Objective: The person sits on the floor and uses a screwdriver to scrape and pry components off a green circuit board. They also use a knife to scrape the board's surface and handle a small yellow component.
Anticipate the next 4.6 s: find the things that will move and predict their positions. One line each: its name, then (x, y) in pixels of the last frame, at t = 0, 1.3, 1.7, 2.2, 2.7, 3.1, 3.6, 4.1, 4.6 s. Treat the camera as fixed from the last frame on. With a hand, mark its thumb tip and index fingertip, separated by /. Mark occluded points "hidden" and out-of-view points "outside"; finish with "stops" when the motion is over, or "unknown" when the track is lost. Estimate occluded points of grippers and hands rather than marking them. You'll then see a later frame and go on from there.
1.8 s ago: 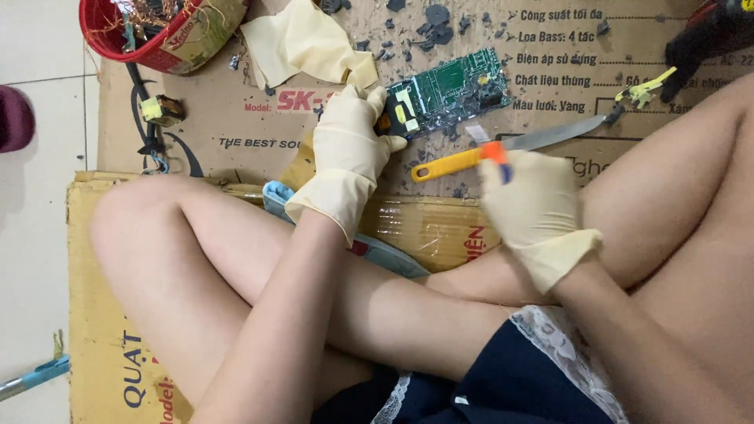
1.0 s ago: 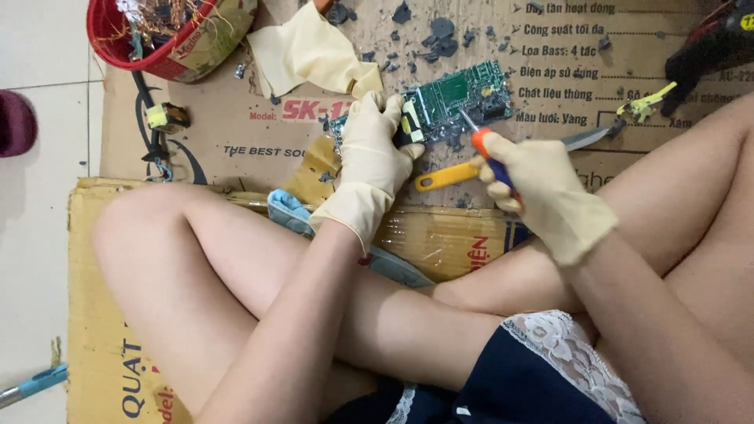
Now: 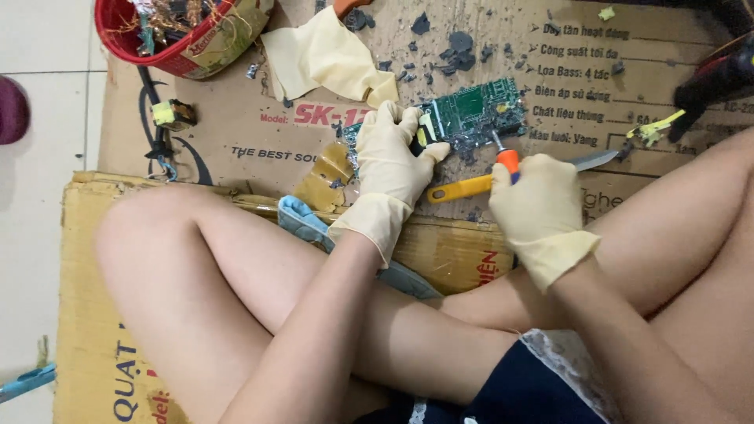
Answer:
orange and blue screwdriver: (509, 163) (508, 165) (506, 159) (511, 159) (489, 152) (496, 146) (495, 159) (502, 166) (496, 176)
right hand: (496, 164)/(518, 180) (507, 161)/(500, 188) (497, 157)/(502, 181) (507, 157)/(504, 195) (499, 139)/(477, 163) (489, 144)/(483, 178) (484, 162)/(492, 185) (492, 167)/(501, 190) (490, 179)/(497, 198)

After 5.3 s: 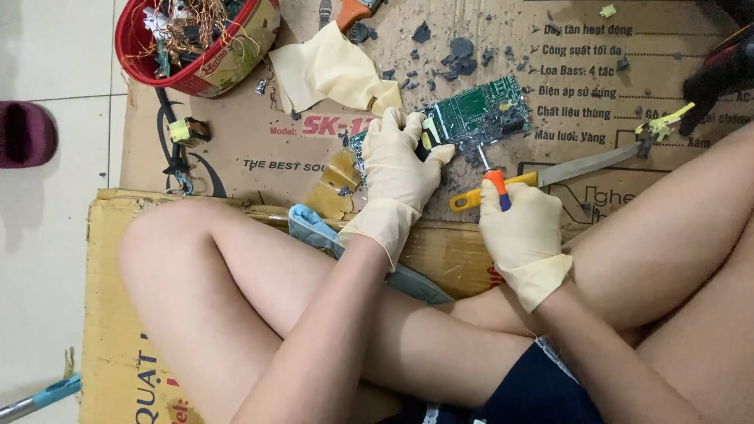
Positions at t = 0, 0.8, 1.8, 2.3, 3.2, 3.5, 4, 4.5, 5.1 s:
green circuit board: (438, 125) (439, 123) (435, 124) (436, 122) (437, 124) (441, 123) (438, 123) (436, 125) (417, 89)
orange and blue screwdriver: (495, 180) (483, 178) (482, 180) (480, 176) (485, 171) (474, 156) (509, 163) (495, 169) (592, 117)
left hand: (451, 149)/(417, 116) (452, 147)/(419, 116) (452, 148)/(417, 118) (452, 147)/(419, 117) (451, 147)/(416, 118) (450, 145)/(417, 115) (452, 147)/(417, 115) (451, 147)/(415, 116) (399, 104)/(393, 82)
right hand: (483, 177)/(496, 202) (478, 176)/(480, 206) (479, 177)/(479, 213) (481, 177)/(479, 211) (473, 170)/(491, 188) (468, 141)/(470, 173) (504, 157)/(505, 195) (484, 166)/(497, 185) (575, 133)/(577, 133)

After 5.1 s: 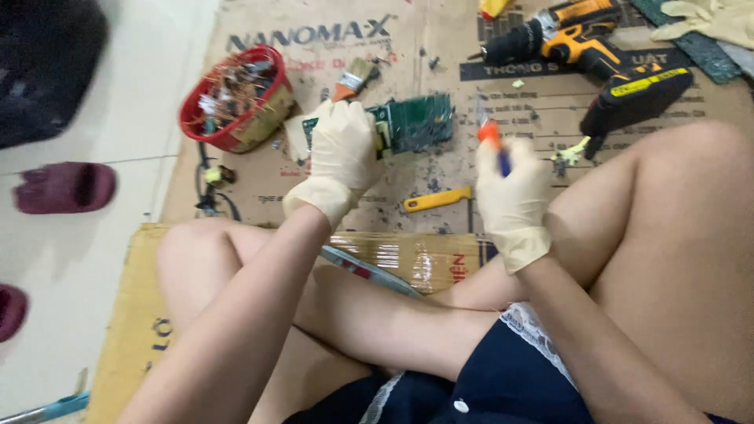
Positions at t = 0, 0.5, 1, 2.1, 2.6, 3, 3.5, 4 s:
green circuit board: (379, 130) (386, 112) (380, 126) (382, 140) (406, 162) (417, 150) (429, 129) (416, 138)
orange and blue screwdriver: (492, 139) (452, 136) (455, 131) (487, 140) hidden hidden hidden (487, 136)
left hand: (368, 140)/(363, 126) (390, 132)/(383, 113) (396, 133)/(371, 118) (396, 155)/(364, 141) (420, 190)/(393, 168) (440, 192)/(394, 162) (424, 55)/(422, 103) (406, 60)/(417, 98)
right hand: (481, 148)/(489, 152) (435, 142)/(441, 158) (439, 145)/(449, 155) (488, 118)/(496, 145) (477, 120)/(468, 143) (479, 113)/(475, 141) (468, 119)/(470, 146) (449, 125)/(460, 148)

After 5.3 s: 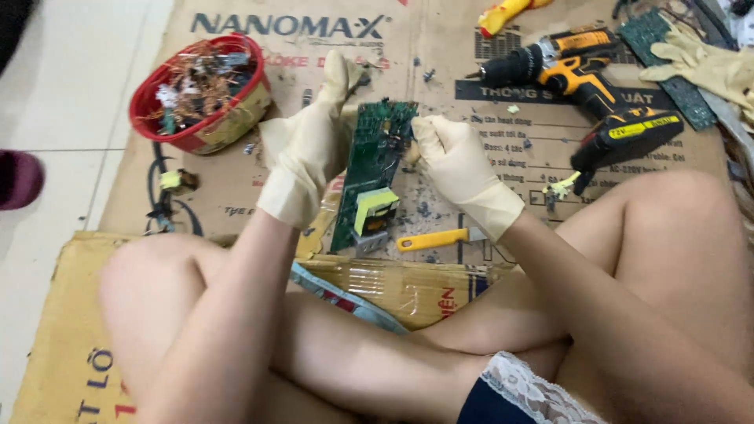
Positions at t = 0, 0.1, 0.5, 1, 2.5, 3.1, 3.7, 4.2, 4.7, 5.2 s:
green circuit board: (373, 177) (369, 172) (365, 178) (355, 184) (346, 184) (356, 193) (361, 186) (363, 186) stops
left hand: (341, 56)/(359, 87) (339, 77)/(352, 99) (337, 107)/(387, 126) (320, 94)/(362, 122) (297, 103)/(354, 121) (314, 96)/(354, 124) (324, 91)/(380, 123) (329, 94)/(374, 124) (337, 90)/(394, 131) (337, 102)/(388, 140)
right hand: (415, 124)/(415, 150) (402, 115)/(404, 129) (389, 118)/(397, 137) (386, 129)/(386, 150) (381, 107)/(372, 127) (373, 132)/(386, 153) (401, 128)/(402, 140) (395, 127)/(402, 142) (400, 133)/(402, 151) (403, 128)/(408, 145)

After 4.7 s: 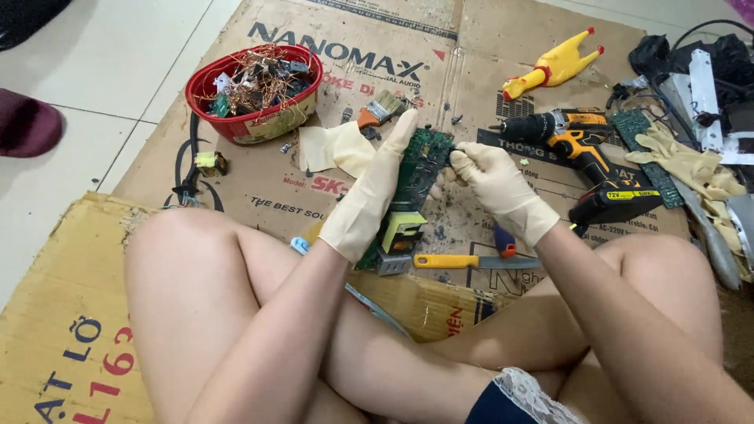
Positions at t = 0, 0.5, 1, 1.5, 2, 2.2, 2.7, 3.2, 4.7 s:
green circuit board: (409, 198) (412, 196) (413, 201) (410, 205) (412, 204) (413, 206) (414, 206) (416, 204) (419, 210)
left hand: (410, 110)/(445, 154) (415, 118)/(443, 159) (416, 121)/(445, 159) (411, 119)/(434, 142) (410, 123)/(435, 153) (414, 125)/(429, 138) (418, 129)/(435, 150) (422, 123)/(448, 151) (424, 132)/(451, 162)
right hand: (449, 157)/(444, 173) (449, 154)/(448, 170) (449, 158)/(456, 175) (459, 169)/(454, 180) (472, 151)/(451, 165) (479, 152)/(460, 170) (475, 147)/(454, 168) (461, 169)/(455, 174) (455, 161)/(450, 179)

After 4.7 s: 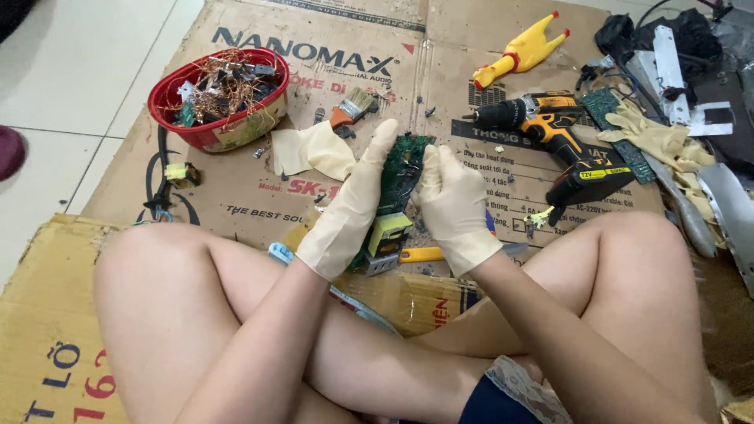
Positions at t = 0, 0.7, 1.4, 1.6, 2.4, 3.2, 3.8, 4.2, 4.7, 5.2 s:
green circuit board: (392, 203) (394, 203) (390, 203) (392, 201) (392, 203) (366, 189) (379, 176) (392, 190) (393, 183) (382, 190)
orange and blue screwdriver: (489, 219) (489, 219) (489, 219) (489, 219) (489, 219) (489, 219) (489, 219) (498, 185) (483, 169) (458, 191)
left hand: (387, 124)/(418, 152) (385, 125)/(417, 155) (385, 124)/(417, 159) (389, 125)/(420, 150) (390, 122)/(421, 157) (344, 103)/(385, 127) (374, 89)/(399, 121) (385, 95)/(386, 124) (409, 214)/(370, 172) (391, 217)/(365, 191)
right hand: (425, 150)/(422, 170) (435, 146)/(427, 161) (431, 154)/(423, 171) (436, 149)/(429, 166) (442, 154)/(431, 171) (387, 101)/(383, 128) (493, 159)/(479, 171) (476, 211)/(490, 213) (465, 201)/(475, 192) (444, 205)/(434, 222)

